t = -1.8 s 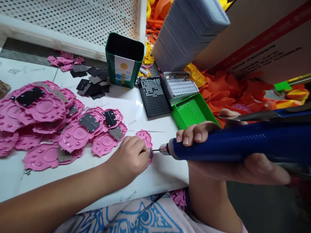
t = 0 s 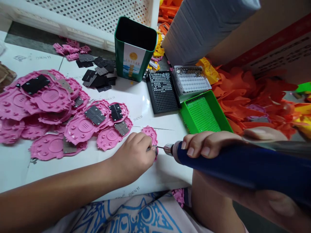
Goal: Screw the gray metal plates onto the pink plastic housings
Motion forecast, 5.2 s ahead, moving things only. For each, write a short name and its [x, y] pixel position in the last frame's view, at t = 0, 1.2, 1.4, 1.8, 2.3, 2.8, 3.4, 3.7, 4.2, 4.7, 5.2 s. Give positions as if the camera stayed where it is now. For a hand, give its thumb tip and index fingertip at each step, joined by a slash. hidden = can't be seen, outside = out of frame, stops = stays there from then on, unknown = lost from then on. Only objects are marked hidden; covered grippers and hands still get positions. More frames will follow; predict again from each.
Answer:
blue electric screwdriver: [241, 164] outside outside outside outside [236, 139] [228, 139] [225, 143] [222, 148] [268, 80] outside
pink housing with gray plate: [150, 142] [152, 152] [153, 155] [153, 155] [154, 151] [153, 148] stops
left hand: [152, 149]/[148, 156] [145, 159]/[155, 156] [145, 162]/[154, 156] [150, 159]/[152, 156] [149, 156]/[155, 152] [149, 152]/[154, 148] [149, 153]/[153, 149] [149, 152]/[153, 150] [148, 152]/[153, 149] [150, 153]/[154, 149] [148, 159]/[155, 150]

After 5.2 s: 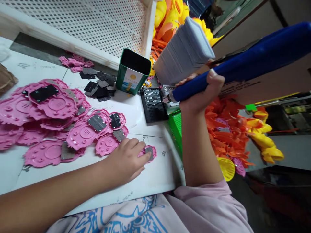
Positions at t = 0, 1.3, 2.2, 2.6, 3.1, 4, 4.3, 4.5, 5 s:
blue electric screwdriver: [238, 66] [227, 142] [217, 163] [216, 171] [220, 157] [215, 166] [231, 151] [245, 107] [229, 65]
left hand: [142, 164]/[148, 155] [143, 160]/[148, 154] [148, 165]/[152, 155] [150, 162]/[147, 165] [145, 160]/[149, 150] [145, 159]/[149, 153] [143, 160]/[148, 154] stops
right hand: [214, 71]/[207, 71] [246, 148]/[222, 119] [262, 178]/[232, 141] [262, 189]/[230, 148] [254, 174]/[230, 138] [227, 186]/[216, 144] [238, 164]/[221, 128] [237, 108]/[233, 91] [204, 74]/[199, 74]

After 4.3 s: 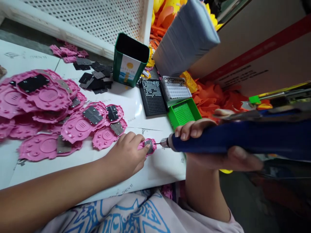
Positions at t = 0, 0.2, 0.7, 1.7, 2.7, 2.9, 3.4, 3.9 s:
blue electric screwdriver: [236, 139] [254, 90] [236, 45] [249, 47] [215, 162] [212, 174] [241, 145] [229, 133]
pink housing with gray plate: [147, 147] [147, 147] [147, 147] [147, 146] [148, 147] [148, 147] [147, 150] [133, 140]
left hand: [142, 153]/[148, 148] [141, 154]/[148, 148] [141, 155]/[146, 149] [142, 155]/[146, 149] [144, 154]/[147, 148] [144, 154]/[145, 150] [143, 158]/[145, 150] [128, 155]/[137, 135]
right hand: [244, 153]/[226, 114] [245, 91]/[241, 73] [207, 58]/[202, 59] [222, 59]/[212, 57] [235, 177]/[222, 140] [231, 193]/[222, 152] [262, 151]/[239, 124] [227, 135]/[239, 115]

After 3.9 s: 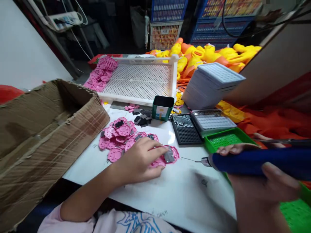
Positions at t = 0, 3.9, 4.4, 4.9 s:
blue electric screwdriver: [258, 162] hidden [309, 152] outside
pink housing with gray plate: [164, 156] [107, 150] stops
pink plastic housing: hidden [140, 45] [181, 155] [179, 172]
left hand: [160, 164]/[167, 153] [145, 73]/[137, 57] [169, 207]/[169, 169] [160, 204]/[162, 183]

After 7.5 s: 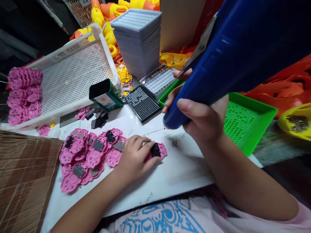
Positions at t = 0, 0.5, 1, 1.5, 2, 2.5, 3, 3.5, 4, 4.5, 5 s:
blue electric screwdriver: hidden hidden hidden [206, 74] [169, 2] [157, 22] [157, 21] [169, 93] [172, 123] [155, 138] [147, 134]
left hand: [161, 158]/[156, 144] [159, 157]/[160, 150] [159, 157]/[160, 151] [159, 157]/[159, 152] [157, 157]/[158, 154] [157, 157]/[157, 155] [157, 157]/[158, 155] [158, 157]/[158, 158] stops

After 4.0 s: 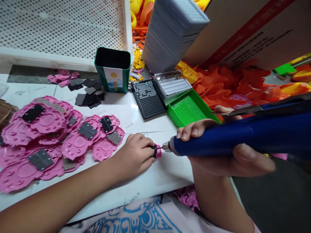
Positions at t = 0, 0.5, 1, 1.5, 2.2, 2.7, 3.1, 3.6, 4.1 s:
blue electric screwdriver: [241, 137] [226, 149] [225, 144] [249, 13] [232, 20] [252, 34] [251, 144] [229, 152] [216, 156]
pink plastic housing: [153, 151] [153, 152] [153, 151] [152, 152] [153, 152] [153, 152] [149, 165] stops
dark metal plate: [154, 151] [153, 151] [153, 151] [152, 150] [152, 149] [152, 148] [153, 159] stops
left hand: [156, 157]/[155, 158] [156, 156]/[153, 158] [157, 155]/[153, 158] [154, 158]/[151, 157] [155, 157]/[155, 153] [155, 159]/[157, 153] [153, 163]/[155, 153] [153, 160]/[159, 148] [153, 161]/[157, 150]
right hand: [245, 150]/[230, 116] [238, 164]/[224, 123] [229, 165]/[197, 139] [204, 41]/[198, 51] [194, 44]/[189, 52] [230, 41]/[220, 39] [309, 162]/[260, 115] [252, 175]/[229, 126] [253, 186]/[223, 129]

